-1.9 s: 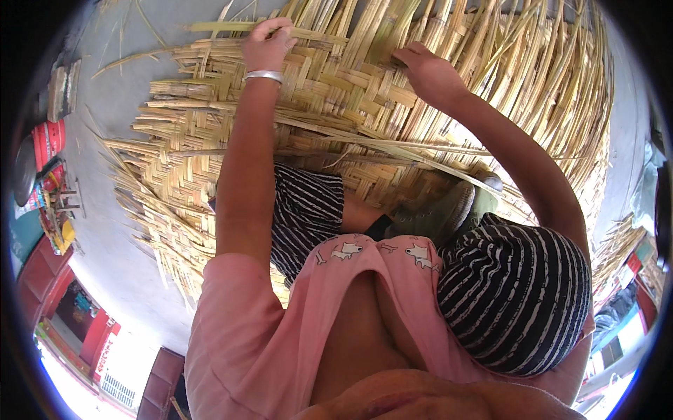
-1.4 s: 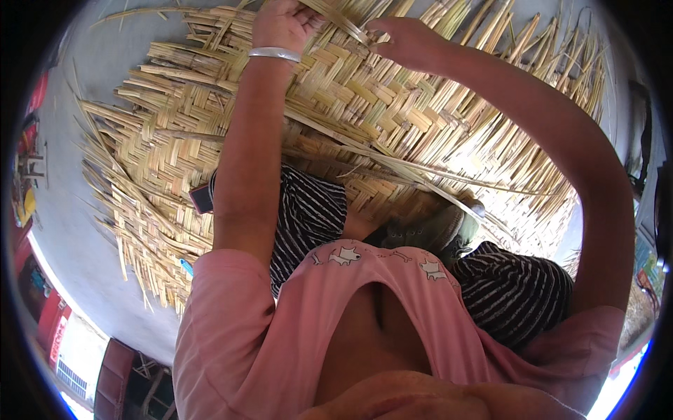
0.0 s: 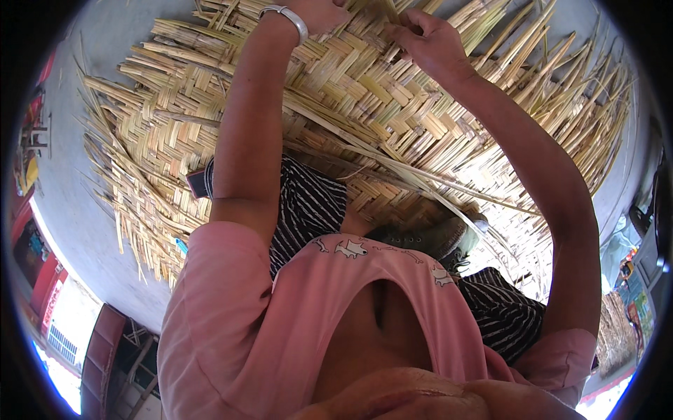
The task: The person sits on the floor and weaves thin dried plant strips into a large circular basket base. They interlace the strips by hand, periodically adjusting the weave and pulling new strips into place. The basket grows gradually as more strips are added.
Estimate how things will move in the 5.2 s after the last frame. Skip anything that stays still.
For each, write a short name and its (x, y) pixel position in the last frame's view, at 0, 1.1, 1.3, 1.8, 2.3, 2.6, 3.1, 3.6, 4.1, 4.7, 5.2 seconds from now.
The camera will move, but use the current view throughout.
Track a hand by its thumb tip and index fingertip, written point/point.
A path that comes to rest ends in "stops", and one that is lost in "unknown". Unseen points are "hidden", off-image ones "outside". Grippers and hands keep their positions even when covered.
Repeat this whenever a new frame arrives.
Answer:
flat dried reed strip: (387, 9) (386, 8) (386, 8) (401, 5) (392, 17) (381, 19) (366, 32) (348, 23) (347, 32) hidden hidden
left hand: (343, 15)/(336, 9) (338, 4)/(328, 2) (342, 3)/outside outside (392, 12)/outside (390, 12)/(377, 7) (395, 3)/(389, 4) outside (328, 3)/outside (308, 27)/(308, 15) (417, 176)/(417, 165)
right hand: (386, 30)/(394, 30) (387, 29)/(394, 30) (385, 27)/(392, 30) (391, 19)/(395, 24) (402, 21)/(401, 28) (399, 20)/(397, 26) (395, 29)/(392, 23) (404, 38)/(395, 27) (399, 50)/(388, 37) (529, 199)/(529, 180) (503, 190)/(505, 184)

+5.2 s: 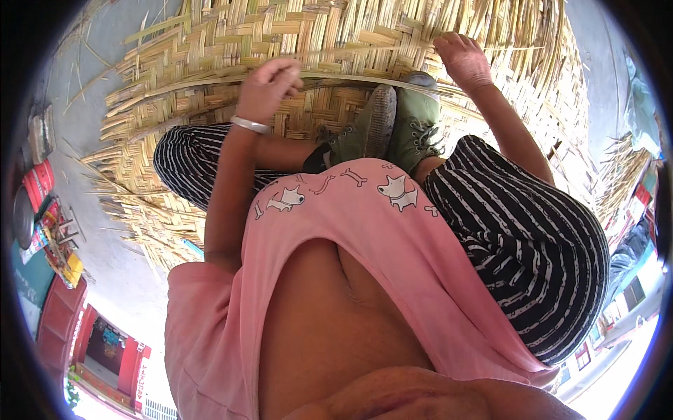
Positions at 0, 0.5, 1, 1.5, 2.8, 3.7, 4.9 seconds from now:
bunch of long dried reed strips: (336, 52) (302, 29) (283, 28) (276, 73) (275, 25) (281, 8) outside
thin dried reed strip: hidden hidden hidden hidden (134, 216) (150, 224) (148, 218)
left hand: (295, 68)/(300, 64) (334, 33)/(348, 28) (286, 26)/(291, 23) (309, 57)/(327, 68) (158, 185)/(159, 177) (161, 213)/(163, 208) (167, 207)/(166, 205)
right hand: (439, 49)/(438, 43) (417, 70)/(415, 74) (407, 86)/(398, 75) (410, 74)/(405, 66) (397, 55)/(394, 51) (414, 52)/(410, 50) (416, 51)/(414, 50)

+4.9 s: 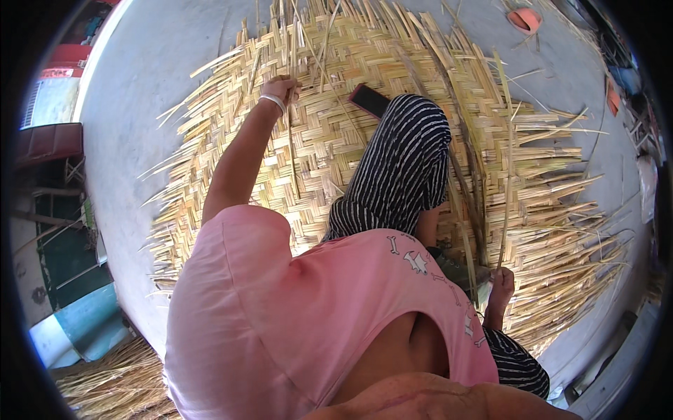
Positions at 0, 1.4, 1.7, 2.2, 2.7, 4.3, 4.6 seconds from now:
bunch of long dried reed strips: (509, 173) (510, 186) (505, 184) (493, 211) (470, 193) (566, 290) (552, 301)
thin dried reed strip: (293, 58) (328, 58) (376, 24) (346, 47) hidden hidden hidden
left hand: (295, 79)/(295, 77) (331, 58)/(330, 57) (380, 33)/(377, 33) (337, 63)/(329, 63) (431, 171)/(423, 172) (534, 240)/(533, 238) (558, 271)/(555, 272)
right hand: (498, 271)/(497, 269) (498, 272)/(496, 269) (497, 267)/(497, 264) (483, 266)/(485, 263) (464, 258)/(469, 254) (558, 296)/(557, 285) (588, 304)/(591, 294)

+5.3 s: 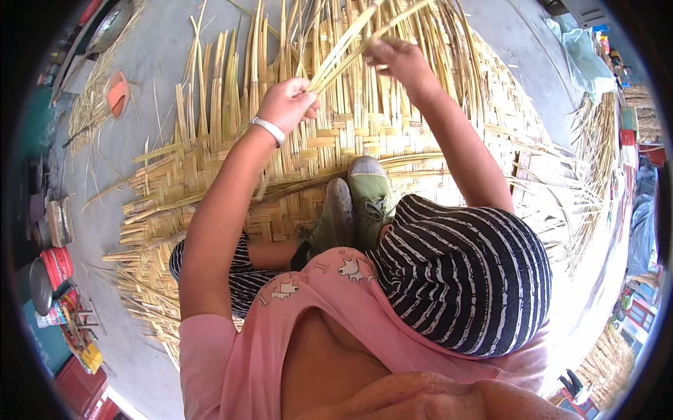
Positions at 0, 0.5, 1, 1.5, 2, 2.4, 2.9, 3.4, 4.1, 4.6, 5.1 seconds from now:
bunch of long dried reed strips: (342, 58) (300, 115) (282, 114) (306, 134) (309, 137) (301, 136) (295, 140) (277, 134) (274, 128) (372, 86) (396, 98)
left hand: (312, 94)/(316, 92) (276, 116)/(283, 109) (300, 125)/(305, 124) (297, 126)/(301, 125) (291, 123)/(292, 124) (281, 125)/(282, 122) (286, 140)/(286, 139) (287, 137)/(291, 137) (272, 120)/(272, 120) (296, 94)/(290, 94) (303, 118)/(294, 115)
right hand: (370, 44)/(362, 47) (355, 123)/(356, 126) (340, 146)/(339, 154) (337, 161)/(333, 166) (337, 163)/(334, 167) (340, 163)/(336, 165) (341, 165)/(337, 165) (344, 172)/(342, 177) (343, 169)/(345, 176) (383, 121)/(379, 123) (401, 133)/(398, 137)

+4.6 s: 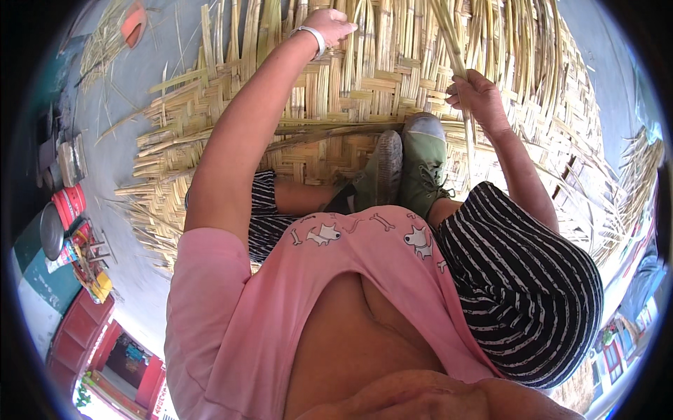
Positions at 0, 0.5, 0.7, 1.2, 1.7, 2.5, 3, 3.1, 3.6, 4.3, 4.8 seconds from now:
bunch of long dried reed strips: (450, 37) (473, 58) (471, 61) (470, 62) (468, 61) (469, 67) (477, 64) (476, 61) (460, 24) (441, 22) (421, 39)
left hand: (356, 24)/(346, 23) (362, 52)/(350, 47) (353, 52)/(331, 42) (346, 68)/(337, 67) (336, 31)/(330, 26) (368, 3)/(372, 10) outside/(378, 4) outside/(379, 4) outside/(403, 18) outside/(431, 4) outside
right hand: (455, 78)/(449, 79) (470, 97)/(465, 99) (468, 101)/(463, 104) (467, 108)/(462, 110) (467, 112)/(461, 112) (467, 106)/(461, 109) (471, 96)/(465, 98) (469, 87)/(463, 90) (452, 59)/(453, 58) (437, 29)/(430, 32) (425, 41)/(420, 34)

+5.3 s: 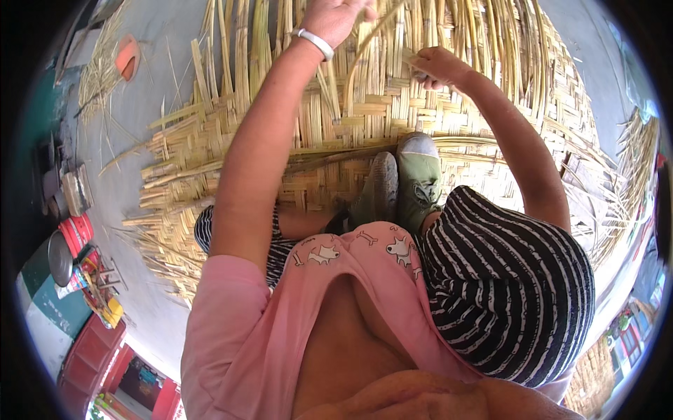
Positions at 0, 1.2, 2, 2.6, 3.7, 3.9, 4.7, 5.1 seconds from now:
bunch of long dried reed strips: (408, 58) (252, 82) (254, 71) (240, 82) (268, 50) (304, 37) (336, 39) (333, 44)
left hand: outside/(362, 3) (259, 69)/(268, 68) (290, 62)/(289, 64) (294, 69)/(295, 70) (284, 55)/(287, 54) (297, 44)/(296, 39) (321, 50)/(319, 52) (320, 58)/(325, 55)
right hand: (405, 58)/(413, 73) (410, 64)/(420, 63) (407, 59)/(416, 61) (412, 70)/(419, 66) (312, 70)/(318, 65) (320, 61)/(326, 58) (331, 56)/(332, 47) (330, 54)/(335, 50)

